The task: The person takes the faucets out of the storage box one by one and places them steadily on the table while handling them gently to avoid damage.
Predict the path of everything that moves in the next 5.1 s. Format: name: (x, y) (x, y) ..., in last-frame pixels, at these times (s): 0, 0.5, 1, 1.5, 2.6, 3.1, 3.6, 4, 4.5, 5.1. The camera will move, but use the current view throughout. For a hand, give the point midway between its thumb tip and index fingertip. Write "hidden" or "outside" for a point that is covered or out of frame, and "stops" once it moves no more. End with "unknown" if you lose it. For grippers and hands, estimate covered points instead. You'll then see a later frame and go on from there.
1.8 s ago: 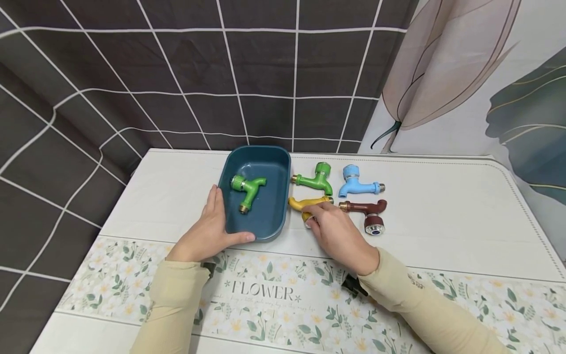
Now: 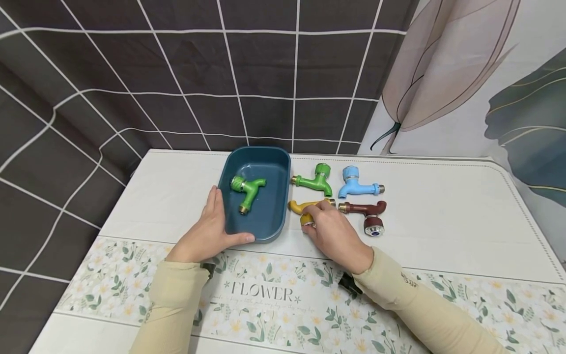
yellow faucet: (306, 207) (305, 210) (321, 204) stops
right hand: (306, 222) (307, 216) (307, 206) (300, 199) (283, 186) (275, 182) (265, 178) (260, 175) (255, 172) (247, 176)

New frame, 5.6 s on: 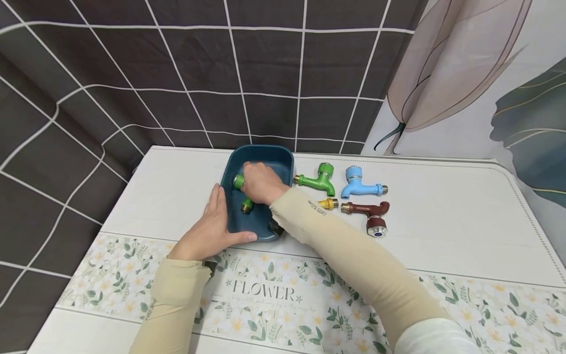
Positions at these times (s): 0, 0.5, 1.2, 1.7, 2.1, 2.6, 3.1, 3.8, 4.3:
green faucet: (246, 190) (246, 190) (247, 192) (247, 193) (246, 193) (246, 193) (249, 190) (259, 184) (272, 185)
right hand: (245, 178) (245, 180) (249, 184) (251, 186) (249, 188) (248, 185) (255, 178) (262, 170) (273, 169)

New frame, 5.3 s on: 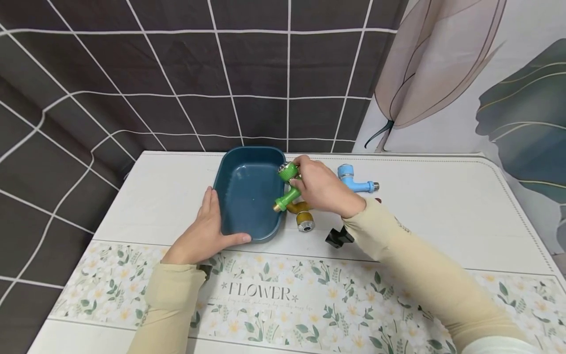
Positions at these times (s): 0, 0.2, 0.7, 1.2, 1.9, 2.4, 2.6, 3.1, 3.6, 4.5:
green faucet: (292, 187) (299, 187) (320, 186) (338, 185) (363, 184) (381, 184) (387, 185) (399, 186) (407, 187) (405, 191)
right hand: (294, 173) (302, 172) (325, 171) (345, 170) (372, 170) (391, 172) (396, 172) (410, 177) (416, 179) (417, 187)

